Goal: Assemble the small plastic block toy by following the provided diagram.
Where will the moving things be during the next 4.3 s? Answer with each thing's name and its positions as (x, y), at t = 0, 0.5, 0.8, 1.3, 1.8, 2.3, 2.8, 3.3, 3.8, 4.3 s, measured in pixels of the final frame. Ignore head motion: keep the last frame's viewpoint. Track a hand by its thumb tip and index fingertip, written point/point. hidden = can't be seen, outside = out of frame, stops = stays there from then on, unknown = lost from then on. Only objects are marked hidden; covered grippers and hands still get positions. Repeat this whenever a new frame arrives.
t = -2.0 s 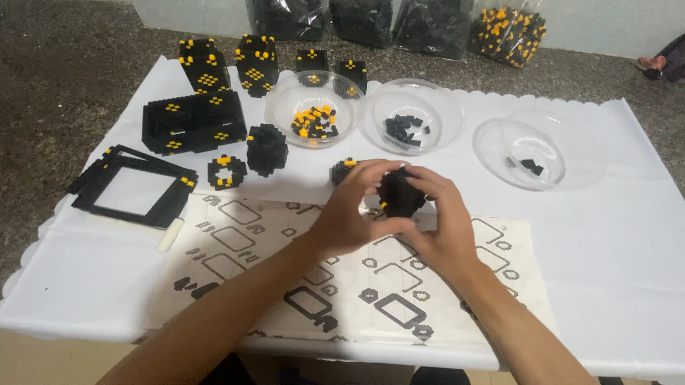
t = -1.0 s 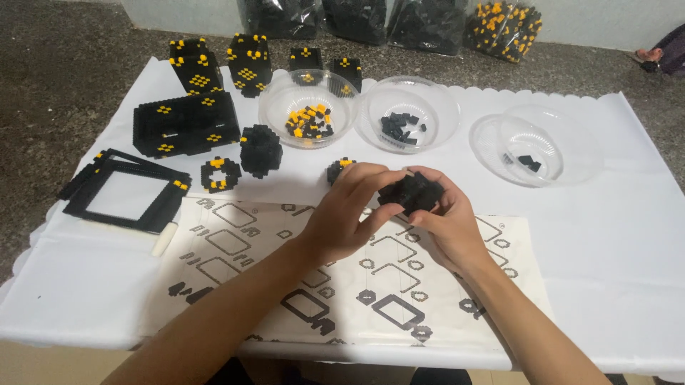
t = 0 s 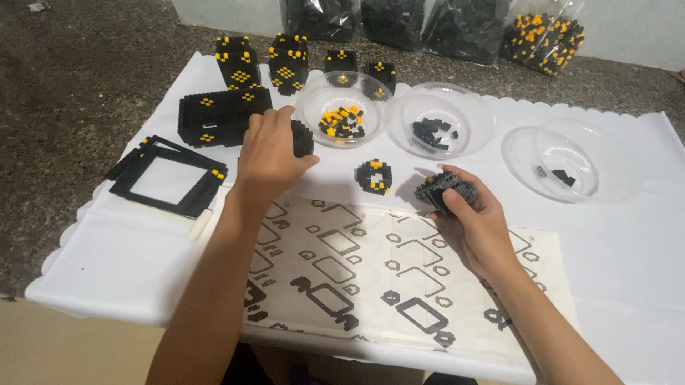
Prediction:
black rounded block assembly with a yellow stud: (445, 194) (470, 207) (461, 211) (440, 209) (430, 199) (443, 195) (442, 196) (451, 199) stops
black rounded block assembly with a yellow stud: (299, 139) (301, 144) (301, 150) (301, 150) (301, 150) (301, 150) (301, 150) (303, 149) (358, 157) (395, 179)
left hand: (311, 160)/(290, 111) (308, 169)/(296, 112) (372, 160)/(373, 131) (427, 207)/(430, 185) (428, 199)/(415, 175) (427, 204)/(419, 160) (334, 135)/(311, 99) (316, 166)/(285, 117) (364, 182)/(358, 131) (405, 206)/(398, 152)
right hand: (442, 192)/(445, 171) (499, 217)/(458, 172) (486, 232)/(447, 170) (473, 181)/(420, 192) (412, 231)/(428, 169) (473, 185)/(427, 185) (467, 183)/(430, 187) (479, 187)/(440, 173) (479, 192)/(439, 172) (481, 196)/(433, 174)

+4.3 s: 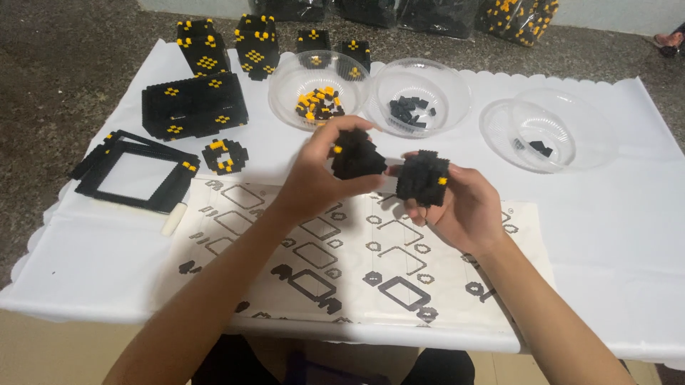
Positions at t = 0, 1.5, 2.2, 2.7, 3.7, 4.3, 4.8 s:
black rounded block assembly with a yellow stud: (423, 179) (418, 167) stops
black rounded block assembly with a yellow stud: (358, 155) (357, 163) (313, 145) (298, 151) stops
black and yellow block ring: (349, 159) (349, 159) (349, 159) (349, 159) (366, 164) stops
left hand: (380, 185)/(369, 130) (382, 188)/(363, 134) (327, 172)/(331, 121) (304, 165)/(301, 121) (348, 162)/(363, 154) (345, 172)/(365, 153) (345, 174)/(365, 153)
right hand: (454, 170)/(406, 151) (415, 169)/(408, 168) (397, 188)/(413, 147) (399, 185)/(421, 150) stops

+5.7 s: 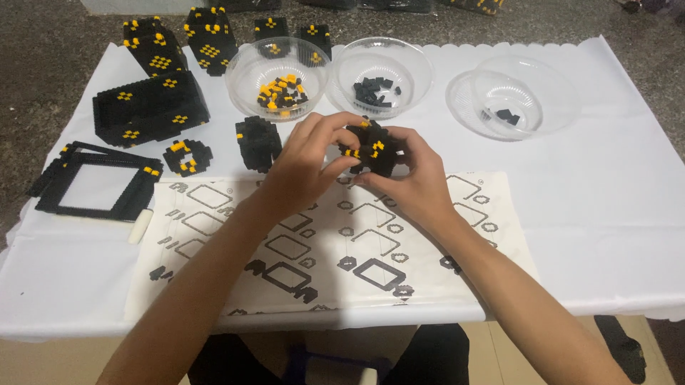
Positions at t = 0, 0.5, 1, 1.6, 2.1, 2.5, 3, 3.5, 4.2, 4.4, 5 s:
black rounded block assembly with a yellow stud: (381, 153) (379, 156) (374, 156) (360, 163) (359, 165) stops
black and yellow block ring: (363, 143) (362, 142) (361, 140) (355, 146) (349, 147) stops
left hand: (357, 156)/(359, 127) (355, 158)/(360, 119) (354, 159)/(362, 119) (351, 171)/(365, 146) (347, 161)/(355, 151) (347, 172)/(359, 149) (358, 173)/(349, 104) (352, 172)/(343, 105) (356, 177)/(343, 104) (355, 174)/(342, 105) (346, 178)/(344, 108)
right hand: (356, 181)/(377, 135) (352, 187)/(379, 144) (351, 189)/(378, 149) (352, 189)/(366, 149) (355, 192)/(367, 153) (354, 194)/(365, 154) (349, 193)/(362, 146) (345, 194)/(358, 144) (345, 196)/(357, 147) (346, 196)/(357, 146) (348, 195)/(362, 143)

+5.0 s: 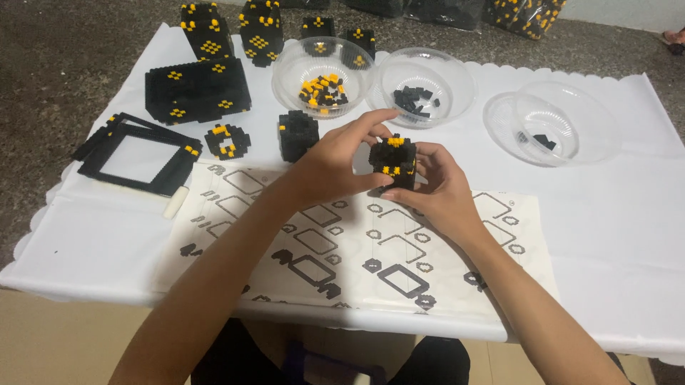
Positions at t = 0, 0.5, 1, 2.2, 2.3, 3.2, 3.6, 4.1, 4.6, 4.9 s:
black rounded block assembly with a yellow stud: (395, 171) (396, 170) (434, 150) (444, 148) (444, 148) (446, 148) (447, 147) (449, 149) (455, 141) (455, 141)
black and yellow block ring: (393, 156) (389, 153) (373, 156) stops
black and yellow block ring: (227, 141) (227, 141) (227, 141) (227, 141) (227, 141) (228, 140) (230, 139) (231, 115) (345, 149) (330, 150)
left hand: (385, 182)/(394, 114) (387, 178)/(390, 117) (372, 175)/(371, 125) (371, 169)/(361, 105) (355, 141)/(347, 92) (223, 164)/(234, 120) (228, 164)/(244, 128) (237, 147)/(245, 104) (341, 164)/(363, 130) (326, 164)/(352, 122)
right hand: (383, 198)/(403, 149) (384, 196)/(399, 150) (416, 164)/(437, 138) (458, 134)/(480, 117) (460, 135)/(480, 117) (450, 143)/(458, 136) (453, 141)/(458, 137) (447, 144)/(455, 137) (385, 180)/(388, 140) (374, 180)/(366, 119)

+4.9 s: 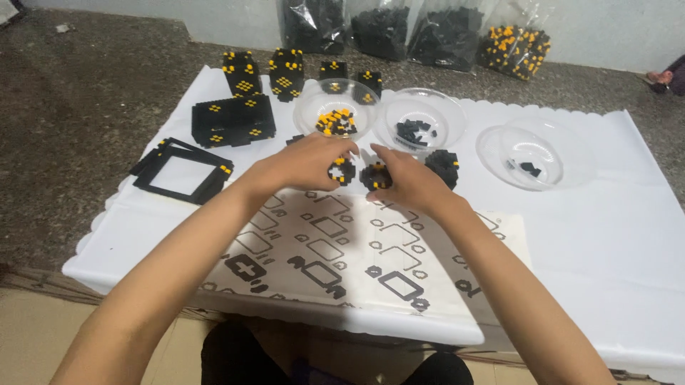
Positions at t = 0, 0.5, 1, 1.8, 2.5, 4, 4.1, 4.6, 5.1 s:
black rounded block assembly with a yellow stud: (442, 168) (442, 168) (442, 168) (442, 168) (442, 168) (442, 168) (442, 168) (440, 170) (462, 165)
black rounded block assembly with a yellow stud: (295, 141) (295, 141) (295, 141) (295, 141) hidden hidden hidden (304, 157) (292, 139)
left hand: (337, 183)/(359, 148) (338, 190)/(357, 158) (336, 188)/(359, 151) (344, 180)/(361, 146) (337, 177)/(357, 144) (336, 182)/(359, 150) (335, 176)/(354, 144) (312, 179)/(279, 139) (287, 160)/(274, 118)
right hand: (378, 197)/(372, 146) (390, 197)/(381, 149) (379, 197)/(378, 147) (378, 183)/(380, 142) (384, 182)/(376, 147) (380, 184)/(382, 146) (383, 181)/(385, 141) (438, 194)/(469, 165) (454, 177)/(474, 157)

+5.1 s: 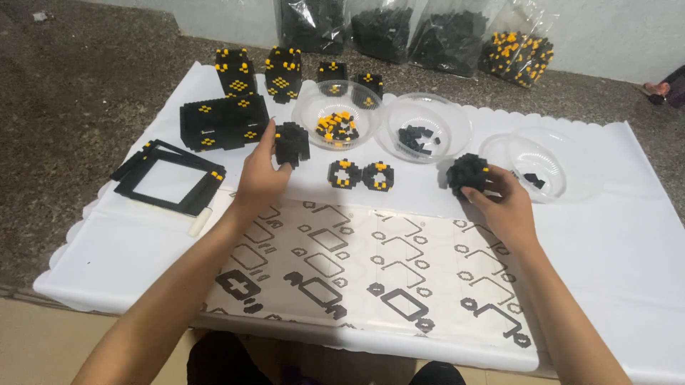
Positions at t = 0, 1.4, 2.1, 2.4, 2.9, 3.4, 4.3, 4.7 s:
left hand: (285, 167)/(272, 122) (267, 273)/(263, 235) (192, 209)/(188, 187) (196, 201)/(190, 183) (201, 202)/(196, 186) stops
right hand: (460, 190)/(480, 168) (479, 208)/(498, 193) (484, 210)/(496, 196) stops

